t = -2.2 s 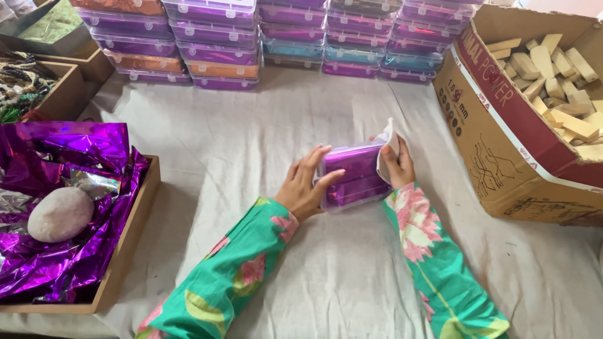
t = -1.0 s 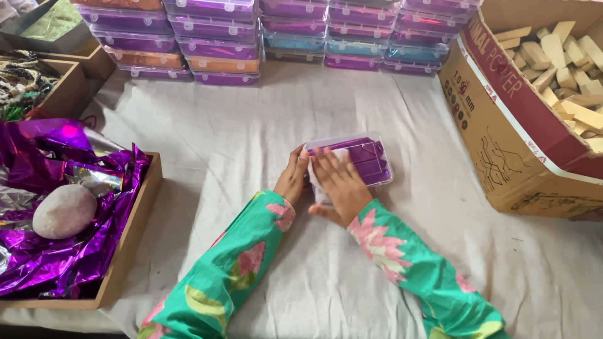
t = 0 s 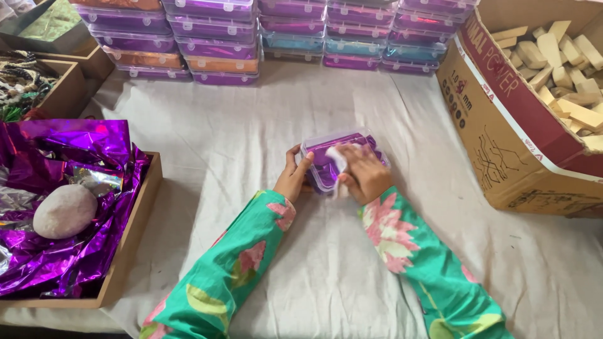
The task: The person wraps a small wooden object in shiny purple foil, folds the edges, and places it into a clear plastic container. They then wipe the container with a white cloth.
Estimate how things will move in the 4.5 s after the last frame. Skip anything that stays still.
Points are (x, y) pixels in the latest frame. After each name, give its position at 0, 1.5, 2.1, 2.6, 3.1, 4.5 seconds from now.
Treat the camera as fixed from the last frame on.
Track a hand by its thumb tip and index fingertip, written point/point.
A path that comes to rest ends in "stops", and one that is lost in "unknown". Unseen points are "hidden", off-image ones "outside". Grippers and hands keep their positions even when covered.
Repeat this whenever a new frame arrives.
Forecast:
white cloth: (340, 167) (324, 177) (323, 175) (335, 168) (368, 156) (339, 163)
right hand: (338, 176)/(341, 146) (319, 189)/(317, 164) (309, 199)/(317, 160) (318, 195)/(332, 153) (354, 164)/(367, 138) (328, 186)/(336, 151)

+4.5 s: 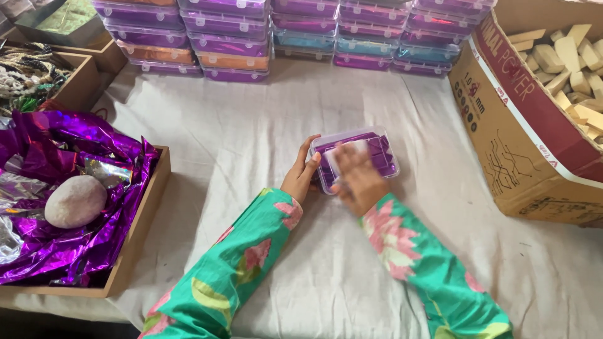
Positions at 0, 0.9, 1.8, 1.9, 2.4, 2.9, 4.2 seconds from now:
white cloth: (345, 161) (350, 165) (336, 177) (329, 182) (364, 163) (374, 155) (369, 154)
right hand: (333, 184)/(342, 149) (331, 203)/(342, 148) (335, 198)/(329, 165) (329, 203)/(321, 168) (353, 176)/(358, 144) (361, 163)/(373, 131) (364, 164)/(365, 138)

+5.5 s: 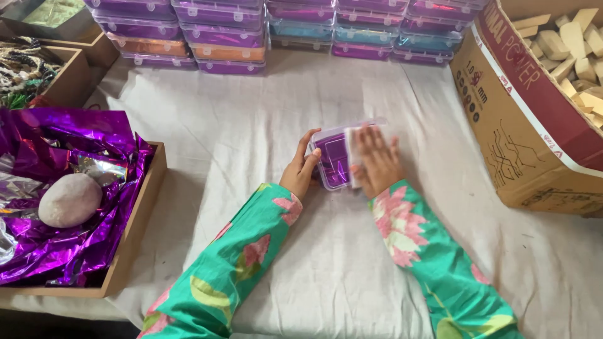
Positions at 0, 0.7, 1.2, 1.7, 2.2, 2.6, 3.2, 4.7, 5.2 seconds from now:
white cloth: (362, 153) (354, 155) (369, 147) (373, 143) (358, 149) (340, 158) (337, 168) (336, 172) (360, 163)
right hand: (353, 165)/(363, 130) (339, 179)/(351, 136) (352, 163)/(372, 125) (358, 157)/(371, 123) (339, 175)/(349, 133) (330, 184)/(342, 140) (318, 210)/(330, 147) (324, 213)/(331, 147) (352, 176)/(355, 143)

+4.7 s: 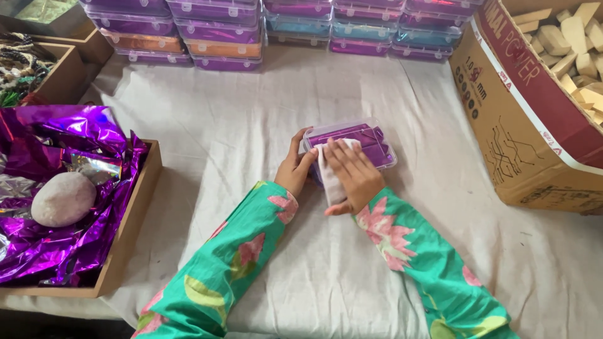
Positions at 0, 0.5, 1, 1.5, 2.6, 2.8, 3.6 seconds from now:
clear plastic container with purple foil contents: (351, 152) (345, 153) (344, 148) (342, 144) (326, 136) stops
white cloth: (334, 170) (358, 162) (356, 163) (362, 167) (364, 167) (363, 171) (384, 166)
left hand: (315, 151)/(307, 129) (313, 148)/(307, 132) (340, 180)/(337, 146) (323, 172)/(333, 151) (302, 158)/(312, 135) (308, 161)/(314, 140) (308, 150)/(322, 134)
right hand: (323, 212)/(329, 145) (350, 174)/(353, 141) (359, 164)/(350, 145) (363, 163)/(358, 153) (366, 167)/(357, 140) (356, 164)/(355, 143) (371, 152)/(378, 140)

